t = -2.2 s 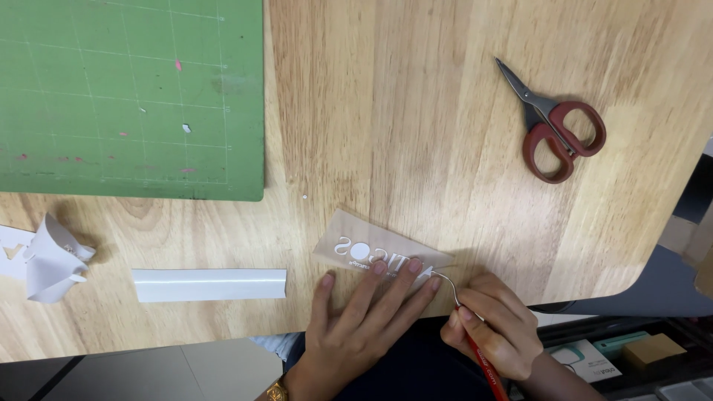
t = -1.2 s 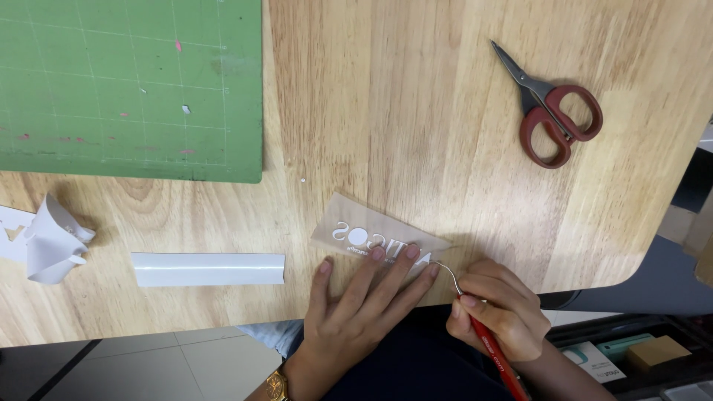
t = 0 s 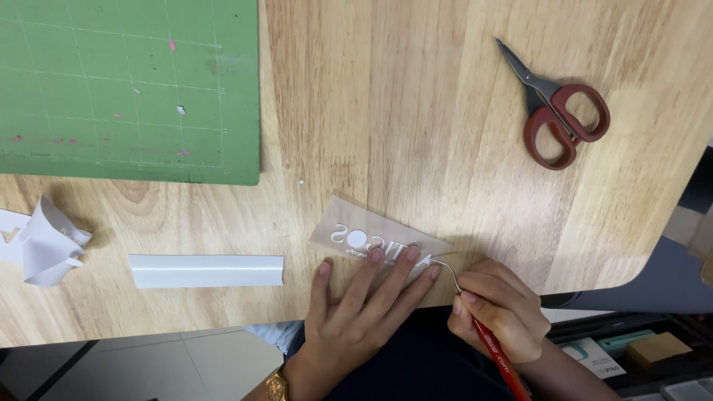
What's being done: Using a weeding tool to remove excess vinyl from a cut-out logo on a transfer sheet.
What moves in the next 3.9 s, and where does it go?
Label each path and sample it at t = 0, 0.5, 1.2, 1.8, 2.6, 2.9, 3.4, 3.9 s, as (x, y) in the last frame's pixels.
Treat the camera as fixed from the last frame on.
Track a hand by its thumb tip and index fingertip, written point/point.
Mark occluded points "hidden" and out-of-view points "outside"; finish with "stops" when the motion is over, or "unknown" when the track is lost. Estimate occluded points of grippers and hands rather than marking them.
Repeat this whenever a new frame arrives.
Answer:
red-handled weeding tool: (490, 343) (500, 350) (495, 354) (484, 346) (521, 348) outside (451, 379) (543, 367)
clear transfer sheet with white logo: (377, 241) (375, 241) (378, 248) (379, 275) (376, 253) (370, 272) (366, 286) (366, 286)
round white vinyl piece: (356, 238) (356, 238) (356, 238) (356, 238) (356, 238) (339, 243) (341, 235) (341, 235)
tiny white vinyl scrap: (427, 258) (427, 258) hidden hidden (440, 264) (437, 325) hidden hidden
left hand: (417, 289)/(435, 262) (420, 289)/(438, 261) (412, 310)/(440, 277) (415, 338)/(437, 313) (409, 317)/(439, 296) (429, 366)/(416, 321) (392, 385)/(385, 379) (258, 354)/(247, 363)
right hand: (458, 294)/(469, 300) (461, 295)/(472, 301) (457, 308)/(468, 309) (454, 307)/(463, 320) (480, 298)/(489, 310) (485, 378)/(497, 381) (423, 359)/(423, 354) (499, 314)/(519, 324)

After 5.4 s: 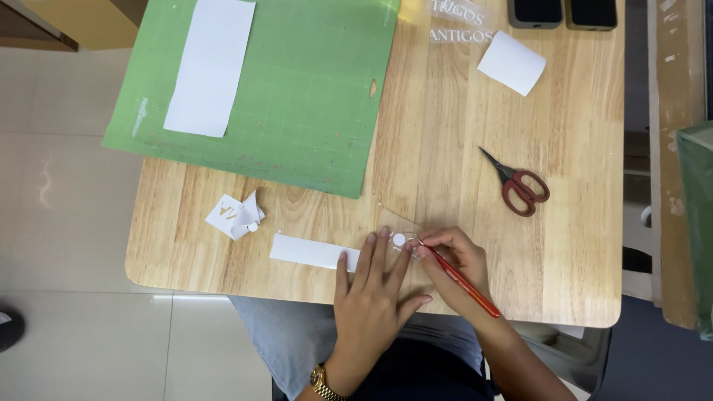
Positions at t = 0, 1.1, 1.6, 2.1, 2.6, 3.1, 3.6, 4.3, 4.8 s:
red-handled weeding tool: (458, 277) (449, 277) (441, 265) (439, 259) (442, 270) (453, 265) (457, 263) (453, 264) (450, 268)
left hand: (435, 295)/(410, 242) (430, 279)/(410, 231) (432, 269)/(410, 226) (432, 267)/(413, 228) (429, 271)/(412, 228) (433, 270)/(412, 227) (433, 269)/(412, 227) (438, 274)/(411, 226) (440, 278)/(413, 227)
right hand: (419, 250)/(423, 246) (419, 245)/(424, 250) (418, 241)/(427, 248) (419, 239)/(429, 246) (417, 243)/(427, 249) (421, 237)/(431, 244) (424, 237)/(438, 246) (424, 238)/(437, 247) (423, 239)/(431, 246)

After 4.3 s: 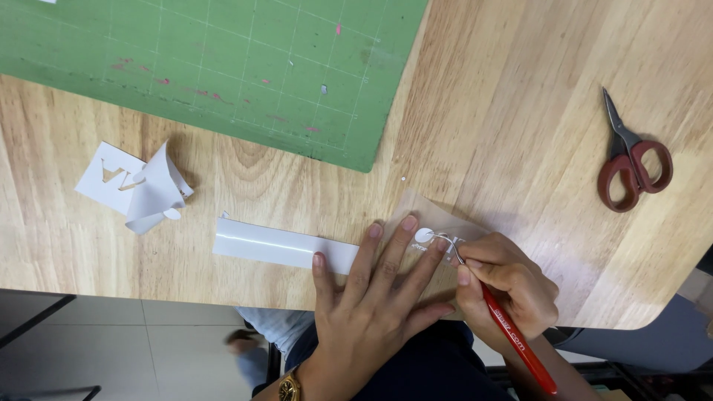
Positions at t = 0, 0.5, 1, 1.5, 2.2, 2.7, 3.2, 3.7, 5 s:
red-handled weeding tool: (505, 325) (496, 326) (495, 326) (503, 340) (481, 325) (492, 357) (506, 386) (495, 325) (548, 270)
clear transfer sheet with white logo: (444, 243) (445, 241) (446, 241) (449, 251) (460, 280) (460, 275) (449, 265) (449, 247) (443, 237)
left hand: (466, 307)/(442, 237) (469, 312)/(445, 237) (469, 310)/(447, 239) (464, 320)/(451, 249) (474, 342)/(458, 272) (467, 331)/(460, 273) (463, 331)/(452, 264) (466, 317)/(451, 246) (459, 307)/(439, 232)
right hand: (461, 265)/(479, 280) (458, 262)/(467, 273) (457, 262)/(469, 277) (458, 276)/(467, 287) (452, 274)/(458, 296) (462, 299)/(463, 311) (466, 318)/(478, 337) (456, 263)/(464, 275) (450, 228)/(470, 240)

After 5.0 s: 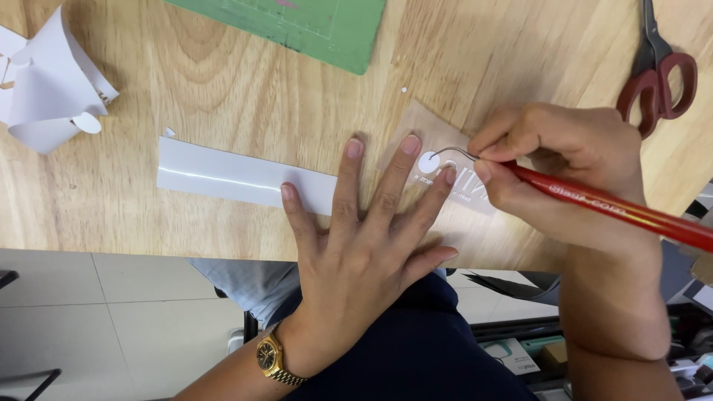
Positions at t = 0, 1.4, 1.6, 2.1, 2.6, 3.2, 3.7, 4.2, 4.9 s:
red-handled weeding tool: (590, 200) (558, 231) (567, 229) (538, 252) (541, 256) (532, 253) (529, 253) (523, 252) (581, 193)
right hand: (467, 161)/(493, 172) (490, 189)/(511, 192) (488, 184)/(516, 191) (478, 190)/(503, 211) (473, 196)/(484, 209) (476, 192)/(495, 203) (475, 187)/(493, 198) (470, 185)/(487, 200) (481, 177)/(490, 176)

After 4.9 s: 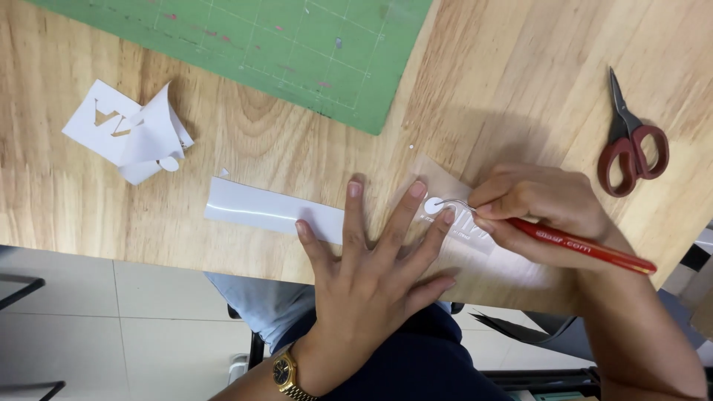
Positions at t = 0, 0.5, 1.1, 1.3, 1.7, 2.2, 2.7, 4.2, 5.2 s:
red-handled weeding tool: (555, 237) (572, 180) (570, 197) (557, 251) (537, 281) (535, 283) (501, 298) (504, 310) (506, 303)
clear transfer sheet with white logo: (456, 216) (453, 214) (452, 215) (453, 216) (453, 215) (453, 217) (452, 218) (448, 214) (440, 218)
left hand: (466, 275)/(452, 210) (462, 280)/(449, 216) (456, 288)/(452, 216) (455, 287)/(451, 216) (455, 285)/(452, 216) (456, 281)/(452, 213) (458, 278)/(453, 210) (435, 284)/(424, 240) (423, 283)/(420, 250)
right hand: (474, 219)/(480, 219) (477, 210)/(485, 218) (469, 203)/(483, 215) (476, 205)/(483, 213) (474, 223)/(487, 235) (468, 221)/(481, 232) (457, 231)/(472, 244) (451, 250)/(459, 254) (451, 246)/(457, 253)

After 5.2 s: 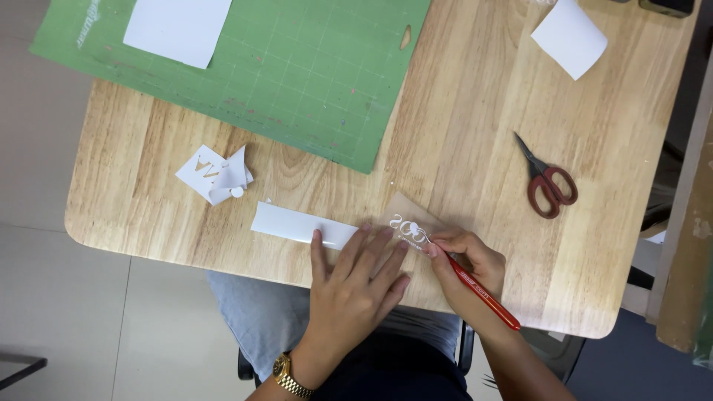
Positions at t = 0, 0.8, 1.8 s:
red-handled weeding tool: (472, 285) (460, 315) (546, 284)
left hand: (409, 272)/(404, 244) (383, 271)/(387, 263) (210, 178)/(217, 180)
right hand: (428, 247)/(432, 250) (401, 280)/(407, 292) (520, 240)/(525, 233)

